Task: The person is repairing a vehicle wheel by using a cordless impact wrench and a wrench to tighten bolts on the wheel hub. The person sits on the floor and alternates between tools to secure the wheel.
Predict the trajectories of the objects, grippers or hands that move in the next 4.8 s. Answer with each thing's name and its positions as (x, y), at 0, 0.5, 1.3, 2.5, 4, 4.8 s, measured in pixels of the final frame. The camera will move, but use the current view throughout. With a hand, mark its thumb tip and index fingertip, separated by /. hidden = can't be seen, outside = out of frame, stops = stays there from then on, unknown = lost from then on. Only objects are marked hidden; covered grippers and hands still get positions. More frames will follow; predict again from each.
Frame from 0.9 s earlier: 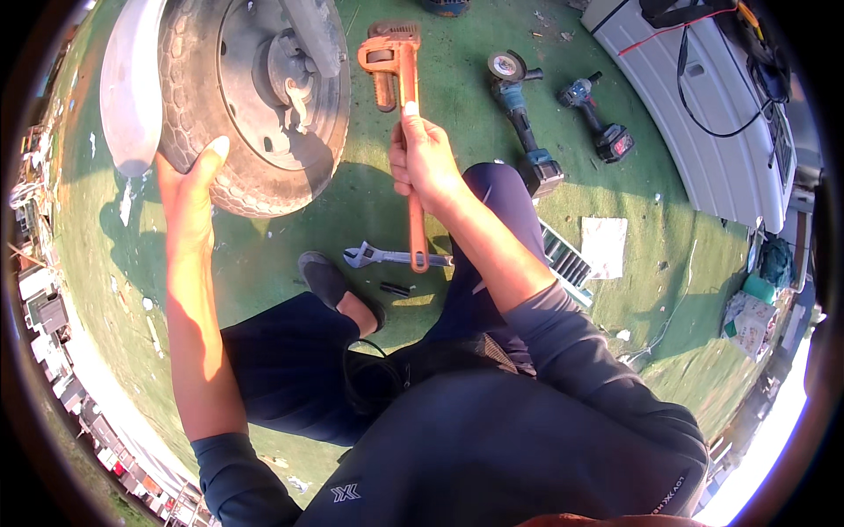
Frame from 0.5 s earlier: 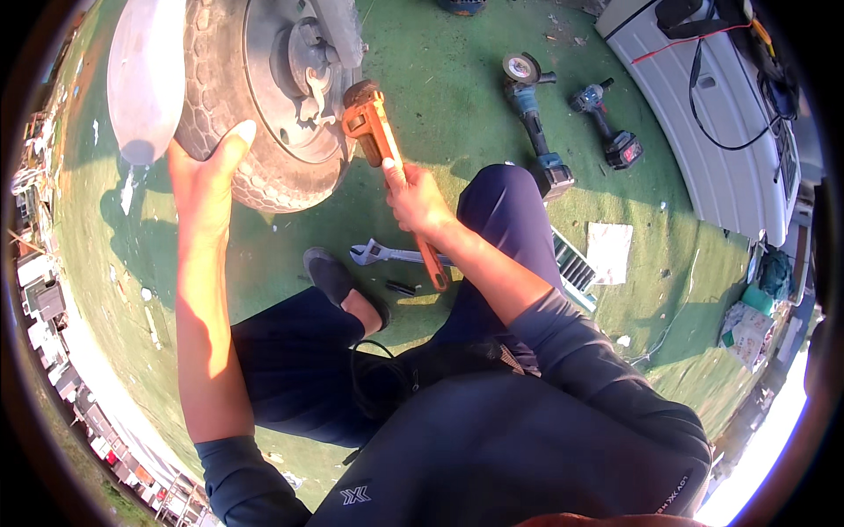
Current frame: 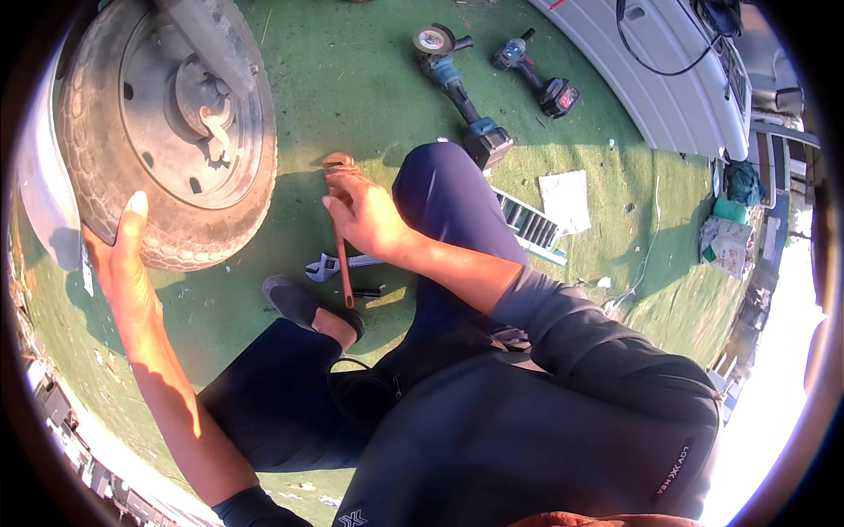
cordless impact wrench: (533, 74) (522, 67) (542, 60) (359, 103) (359, 79) (337, 101)
left hand: (136, 195)/(90, 174) (126, 218)/(83, 200) (152, 196)/(103, 167) (134, 197)/(81, 176) (121, 209)/(89, 183) (122, 222)/(96, 194)
right hand: (329, 202)/(334, 185) (520, 74)/(535, 53) (522, 49)/(523, 51) (357, 79)/(358, 96) (356, 62)/(351, 78) (353, 87)/(349, 99)

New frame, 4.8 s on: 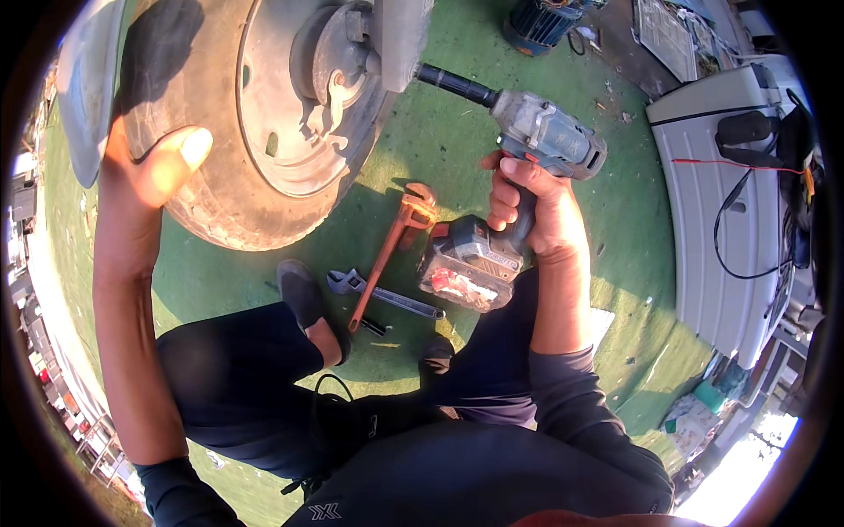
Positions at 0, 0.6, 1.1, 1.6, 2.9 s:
left hand: (184, 139)/(172, 73) (176, 135)/(174, 73) (170, 125)/(174, 73) (147, 136)/(167, 84) (192, 95)/(214, 53)
right hand: (510, 162)/(492, 164) (512, 155)/(503, 158) (495, 171)/(482, 161) (505, 161)/(505, 160) (507, 146)/(497, 148)

